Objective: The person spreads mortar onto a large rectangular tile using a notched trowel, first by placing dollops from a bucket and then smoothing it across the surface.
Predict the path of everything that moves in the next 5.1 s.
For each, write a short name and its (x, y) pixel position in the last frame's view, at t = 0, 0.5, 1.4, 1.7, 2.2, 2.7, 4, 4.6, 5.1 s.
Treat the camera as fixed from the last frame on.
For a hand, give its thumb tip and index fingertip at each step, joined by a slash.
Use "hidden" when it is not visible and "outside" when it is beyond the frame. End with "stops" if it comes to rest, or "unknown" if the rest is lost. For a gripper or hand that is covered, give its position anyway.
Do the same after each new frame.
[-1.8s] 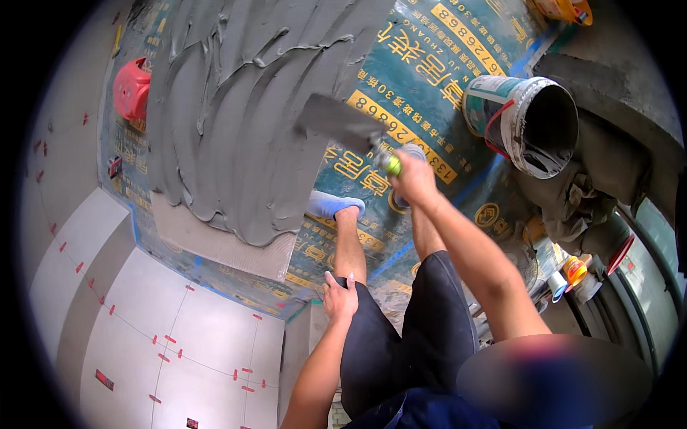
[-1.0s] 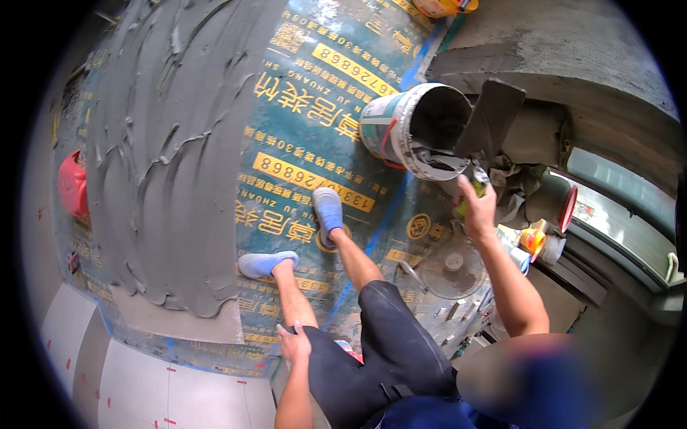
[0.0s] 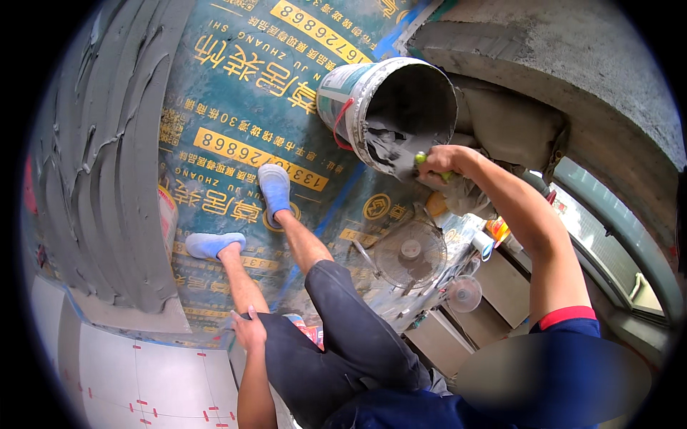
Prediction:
trowel with green handle: (416, 156) (413, 113) (429, 94) (412, 83) (420, 117) (390, 87) (431, 95) (381, 116) (405, 128)
left hand: (250, 307)/(229, 312) (251, 307)/(230, 312) (245, 309)/(226, 314) (237, 308)/(216, 313) (233, 305)/(211, 309) (235, 305)/(212, 311) (238, 307)/(215, 311) (230, 310)/(210, 316) (228, 304)/(204, 306)
right hand: (427, 176)/(430, 178) (444, 140)/(444, 126) (444, 113)/(451, 107) (428, 105)/(431, 105) (438, 163)/(444, 164) (409, 118)/(409, 115) (442, 102)/(442, 103) (385, 131)/(393, 132) (418, 144)/(421, 140)

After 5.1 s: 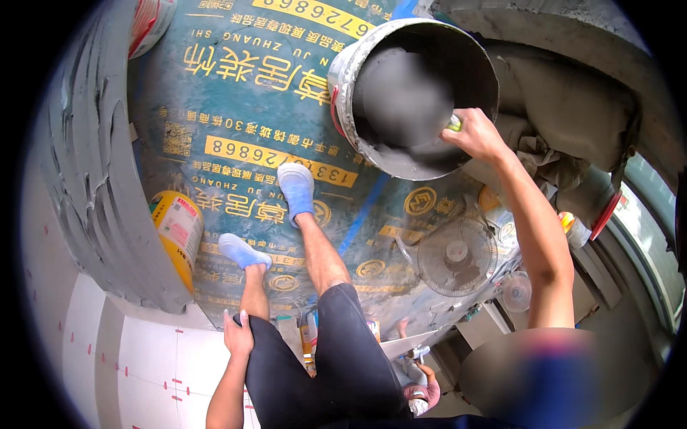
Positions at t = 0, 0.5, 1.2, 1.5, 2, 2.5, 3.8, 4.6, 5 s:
trowel with green handle: (427, 114) (484, 121) (138, 323) (168, 312) (456, 158) (442, 101) (307, 237) (168, 315) (134, 299)
left hand: (244, 312)/(224, 311) (263, 312)/(251, 315) (268, 320)/(262, 318) (268, 322)/(263, 321) (267, 317)/(257, 317) (276, 319)/(259, 321) (266, 310)/(256, 311) (261, 323)/(262, 319) (262, 323)/(261, 320)
right hand: (445, 134)/(450, 128) (489, 190)/(490, 183) (161, 339)/(164, 327) (199, 336)/(207, 331) (451, 217)/(477, 206) (446, 121)/(456, 123) (348, 306)/(355, 291) (191, 338)/(181, 325) (137, 306)/(125, 296)

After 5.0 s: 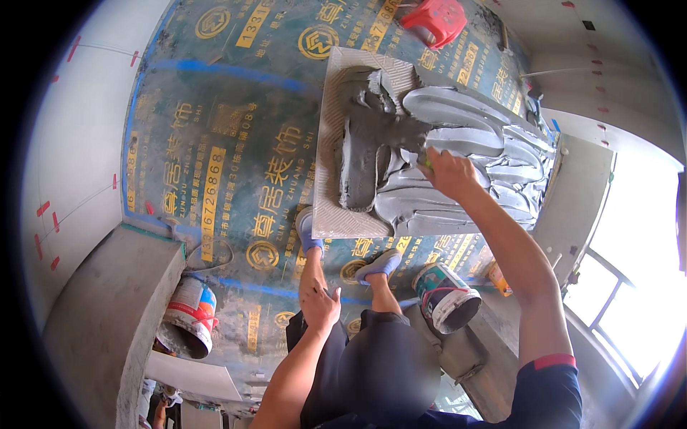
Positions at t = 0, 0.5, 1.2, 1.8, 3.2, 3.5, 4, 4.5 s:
trowel with green handle: (399, 136) (379, 179) (398, 225) (383, 242) (372, 232) (328, 256) (354, 265) (377, 106)
left hand: (337, 289)/(313, 279) (335, 288)/(310, 277) (330, 291)/(307, 280) (329, 298)/(307, 285) (327, 321)/(305, 317) (326, 321)/(303, 317) (327, 313)/(304, 310) (315, 299)/(291, 292)
right hand: (422, 169)/(433, 157) (401, 195)/(411, 209) (395, 246)/(386, 261) (388, 267)/(373, 278) (381, 272)/(382, 268) (359, 283)/(361, 267) (379, 290)/(384, 274) (393, 125)/(398, 132)

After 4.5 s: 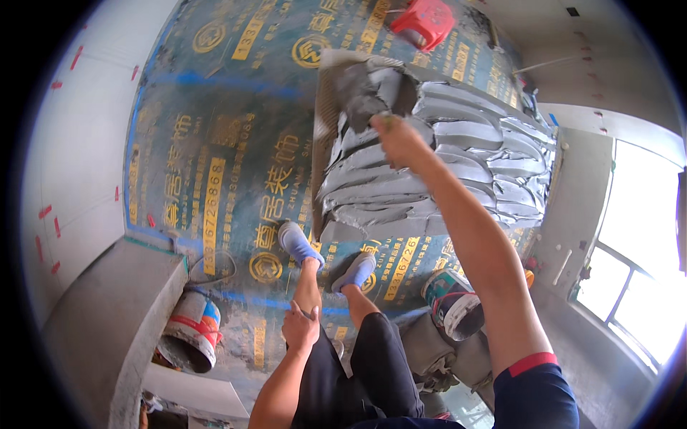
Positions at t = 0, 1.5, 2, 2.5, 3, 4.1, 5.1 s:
trowel with green handle: (363, 104) (409, 91) (385, 69) (440, 127) (447, 153) (369, 94) (375, 88)
left hand: (315, 310)/(290, 303) (336, 298)/(314, 304) (341, 301)/(317, 307) (335, 298)/(313, 304) (322, 298)/(295, 297) (321, 300)/(296, 299) (331, 301)/(307, 302)
right hand: (380, 121)/(386, 129) (436, 107)/(437, 118) (400, 93)/(407, 92) (453, 139)/(443, 157) (458, 166)/(449, 181) (404, 104)/(405, 125) (408, 105)/(417, 98)

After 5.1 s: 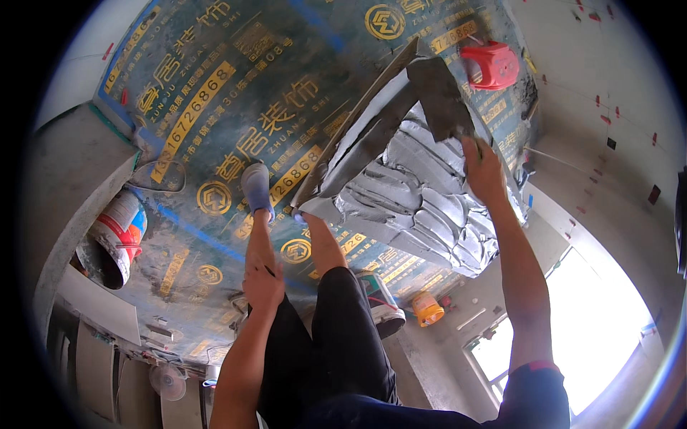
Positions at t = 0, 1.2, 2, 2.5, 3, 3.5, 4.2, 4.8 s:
trowel with green handle: (444, 107) (398, 114) (378, 134) (329, 239) (338, 233) (331, 228) (345, 229) (383, 206)
left hand: (280, 266)/(254, 257) (279, 269)/(259, 267) (272, 267)/(245, 255) (258, 266)/(232, 250) (252, 272)/(230, 250) (251, 274)/(230, 252) (243, 277)/(223, 256) (250, 269)/(230, 246)
right hand: (463, 142)/(469, 139) (426, 161)/(436, 152) (384, 187)/(396, 182) (336, 274)/(331, 282) (320, 270)/(327, 269) (315, 260)/(305, 261) (325, 258)/(327, 256) (357, 246)/(363, 241)

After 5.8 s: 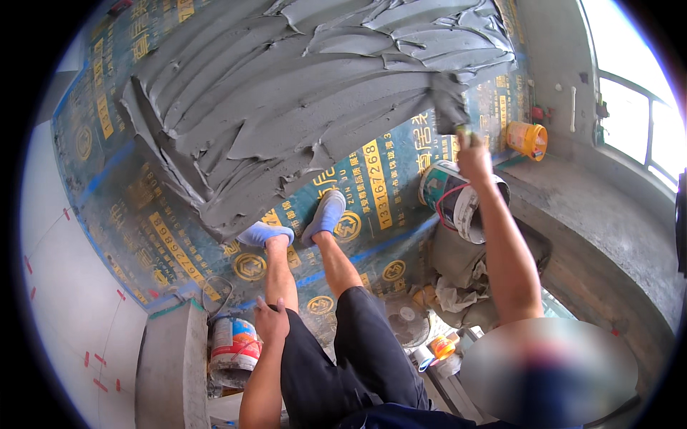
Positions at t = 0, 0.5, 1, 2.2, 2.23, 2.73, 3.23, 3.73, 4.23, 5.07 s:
trowel with green handle: (452, 109) (312, 199) (472, 103) (269, 266) (266, 266) (223, 283) (441, 231) (486, 254) (503, 184) (435, 124)
left hand: (279, 302)/(254, 300) (278, 302)/(254, 301) (280, 304)/(257, 304) (302, 305)/(278, 306) (303, 305)/(278, 306) (288, 301)/(264, 297) (242, 311)/(227, 306) (224, 358)/(216, 353) (346, 276)/(309, 261) (411, 204)/(386, 169)
right hand: (450, 135)/(451, 143) (344, 235)/(353, 221) (478, 124)/(476, 134) (313, 279)/(306, 263) (312, 282)/(305, 265) (265, 308)/(272, 289) (425, 264)/(422, 267) (485, 260)/(474, 264) (484, 219)/(480, 212) (440, 148)/(427, 154)

